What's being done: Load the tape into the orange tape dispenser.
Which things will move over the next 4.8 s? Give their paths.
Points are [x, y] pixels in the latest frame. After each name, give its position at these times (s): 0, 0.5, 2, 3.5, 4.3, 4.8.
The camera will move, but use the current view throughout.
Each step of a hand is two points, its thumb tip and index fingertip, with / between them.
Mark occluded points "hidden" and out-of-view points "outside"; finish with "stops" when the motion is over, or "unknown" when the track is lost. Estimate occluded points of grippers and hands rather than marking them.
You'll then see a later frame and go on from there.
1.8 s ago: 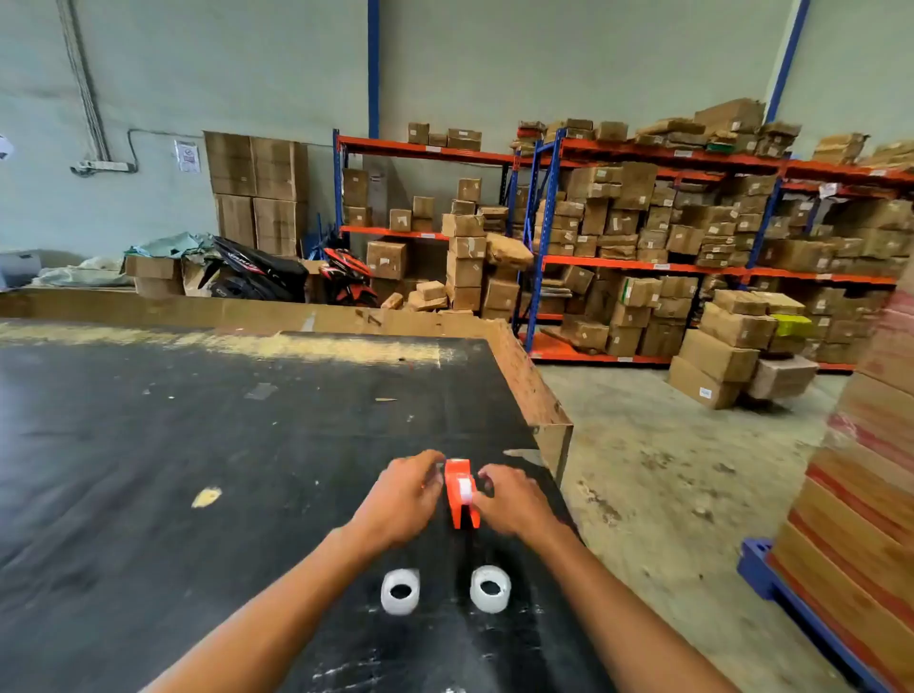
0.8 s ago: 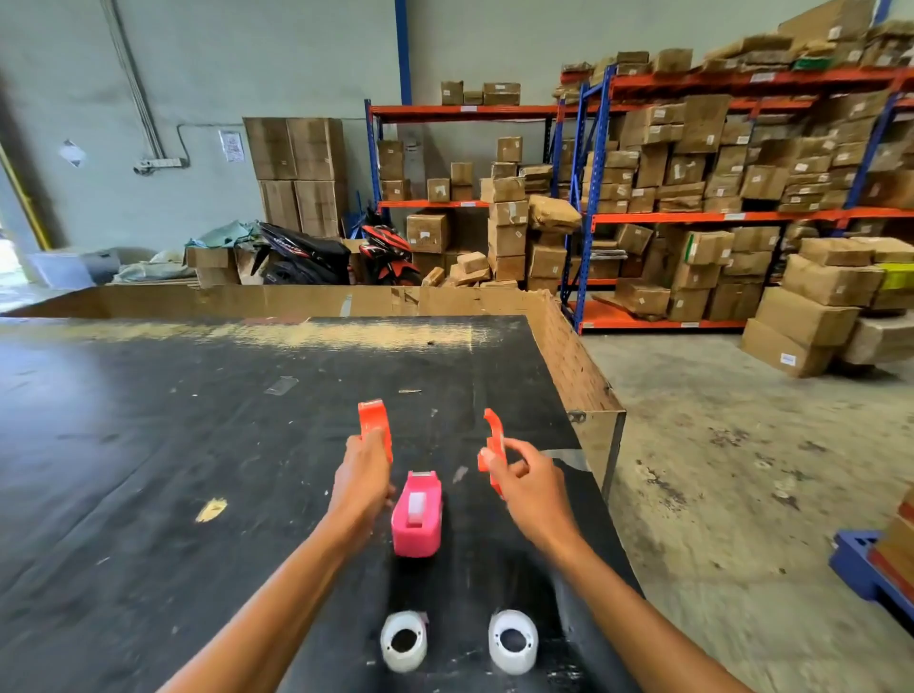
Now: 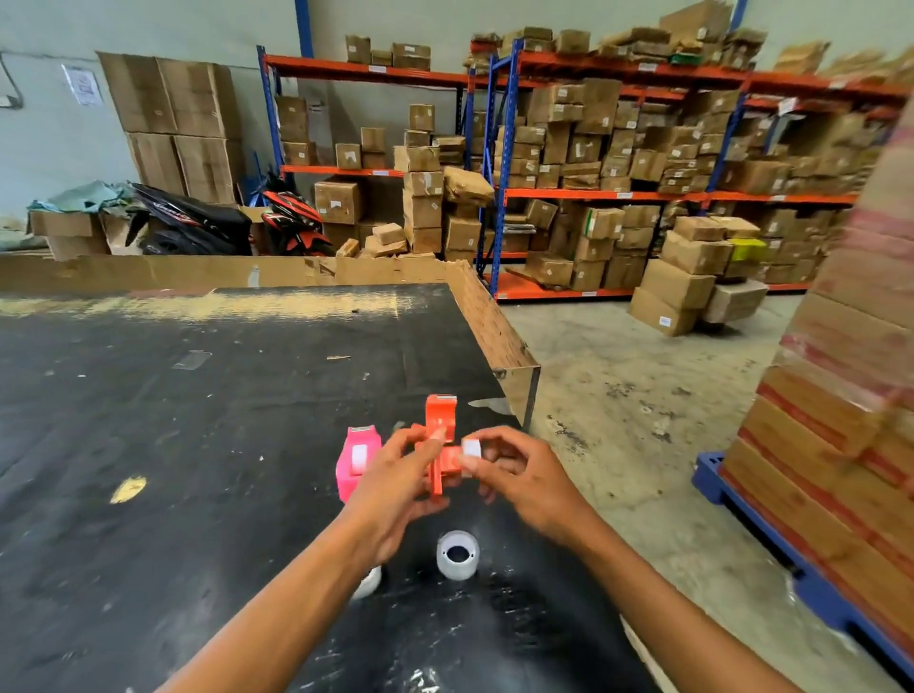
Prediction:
orange tape dispenser body: [440, 443] [447, 536] [369, 467] [407, 480] [446, 479] [445, 475]
orange dispenser side cover: [443, 466] [441, 492] [435, 449] [435, 494] [471, 496] [467, 481]
clear tape roll: [457, 554] [486, 589] [375, 466] [416, 490] [456, 493] [450, 488]
empty white tape core: [471, 450] hidden [517, 578] stops
left hand: [448, 432]/[451, 437] [440, 523]/[443, 514] [362, 455]/[377, 467] [402, 464]/[430, 452] [444, 465]/[455, 437] [435, 466]/[445, 437]
right hand: [458, 466]/[460, 446] [472, 605]/[491, 543] [431, 465]/[432, 444] [433, 488]/[418, 466] [456, 458]/[459, 458] [456, 410]/[453, 422]

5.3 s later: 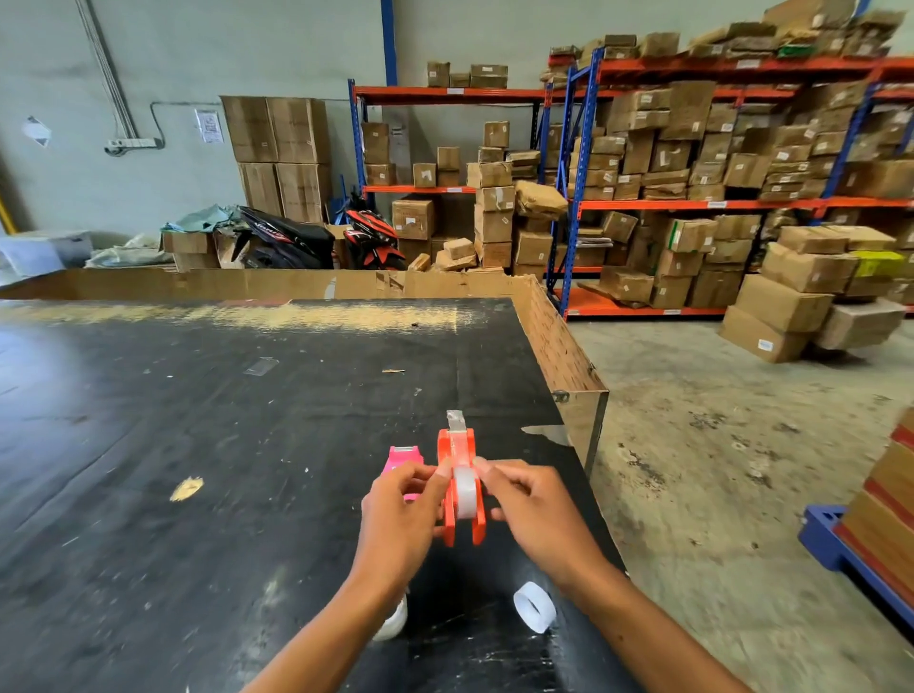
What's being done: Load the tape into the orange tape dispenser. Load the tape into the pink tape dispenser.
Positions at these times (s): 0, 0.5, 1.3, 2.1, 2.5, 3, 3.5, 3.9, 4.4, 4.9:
orange tape dispenser body: [457, 483] [480, 466] [454, 469] stops
orange dispenser side cover: [477, 493] [494, 476] hidden hidden [471, 484] [471, 484] [471, 484] [471, 484] [471, 484] hidden
pink tape dispenser: [403, 464] [403, 464] [403, 486] [368, 482] stops
clear tape roll: [464, 492] [483, 478] hidden hidden [494, 469] stops
clear tape roll: [393, 619] [393, 619] [393, 619] [393, 619] [393, 619] [393, 619] [393, 619] [395, 596] [356, 549] [330, 549]
empty white tape core: hidden [406, 477] [413, 480] [394, 474] [400, 510] [437, 542] hidden hidden hidden hidden
small clear plastic spindle: hidden hidden hidden [391, 474] [381, 509] [374, 531] [372, 542] [339, 548] [336, 555] hidden
left hand: [446, 460]/[457, 483] [476, 475]/[500, 486] [425, 525]/[418, 483] [379, 469]/[390, 481] [383, 501]/[399, 527] [374, 512]/[387, 517] [371, 533]/[382, 530] [341, 538]/[349, 533] [327, 549]/[341, 543] [315, 535]/[335, 534]
right hand: [478, 461]/[457, 482] [499, 464]/[485, 477] [422, 487]/[415, 493] [378, 493]/[388, 470] [374, 524]/[375, 485] [417, 557]/[417, 525] [471, 581]/[479, 579] [369, 578]/[411, 563] [348, 543]/[378, 500] [320, 562]/[361, 480]

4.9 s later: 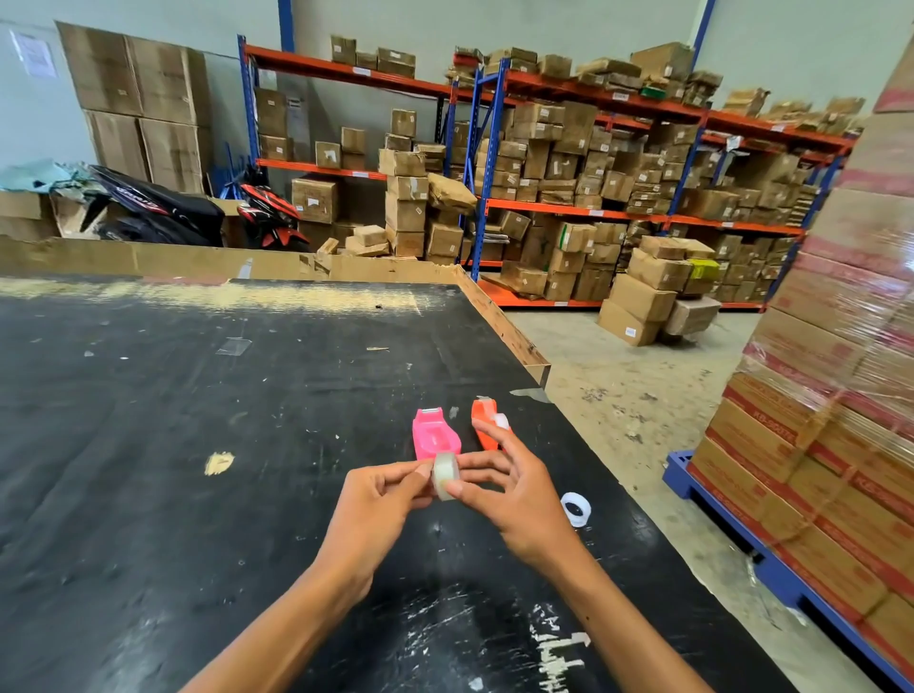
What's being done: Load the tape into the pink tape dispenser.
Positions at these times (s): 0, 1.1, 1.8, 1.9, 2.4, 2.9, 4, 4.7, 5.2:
clear tape roll: [446, 476] [433, 463] [442, 427] [455, 413] [449, 424] [440, 424] [456, 419] stops
left hand: [431, 466]/[456, 461] [456, 477]/[454, 442] [457, 449]/[435, 402] [452, 443]/[428, 390] [455, 448]/[441, 417] [448, 448]/[431, 419] [455, 453]/[432, 424] [450, 449]/[429, 421] [447, 442]/[421, 410]
right hand: [443, 485]/[468, 417] [438, 452]/[437, 455] [440, 420]/[448, 411] [449, 402]/[459, 401] [434, 416]/[443, 420] [424, 413]/[433, 414] [433, 405]/[438, 406] [418, 396]/[427, 402] [422, 378]/[439, 399]

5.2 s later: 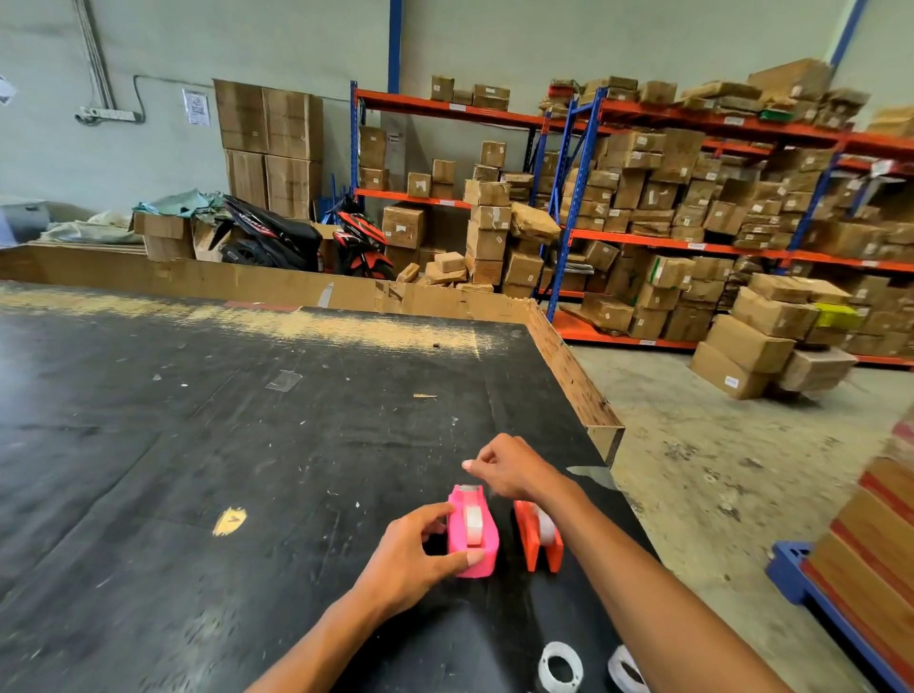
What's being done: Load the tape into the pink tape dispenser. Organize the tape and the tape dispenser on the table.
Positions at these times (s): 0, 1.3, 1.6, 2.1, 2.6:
pink tape dispenser: [473, 533] [494, 542] stops
empty white tape core: [627, 670] outside [587, 658] [444, 556] [425, 562]
empty white tape core: [560, 667] [545, 664] [502, 635] [349, 569] [373, 558]
left hand: [479, 556]/[458, 502] outside/[569, 653] [516, 662]/[524, 629] [348, 583]/[359, 536] [370, 570]/[381, 518]
right hand: [464, 461]/[482, 490] outside [567, 691]/[578, 661] [428, 576]/[438, 550] [410, 565]/[423, 553]

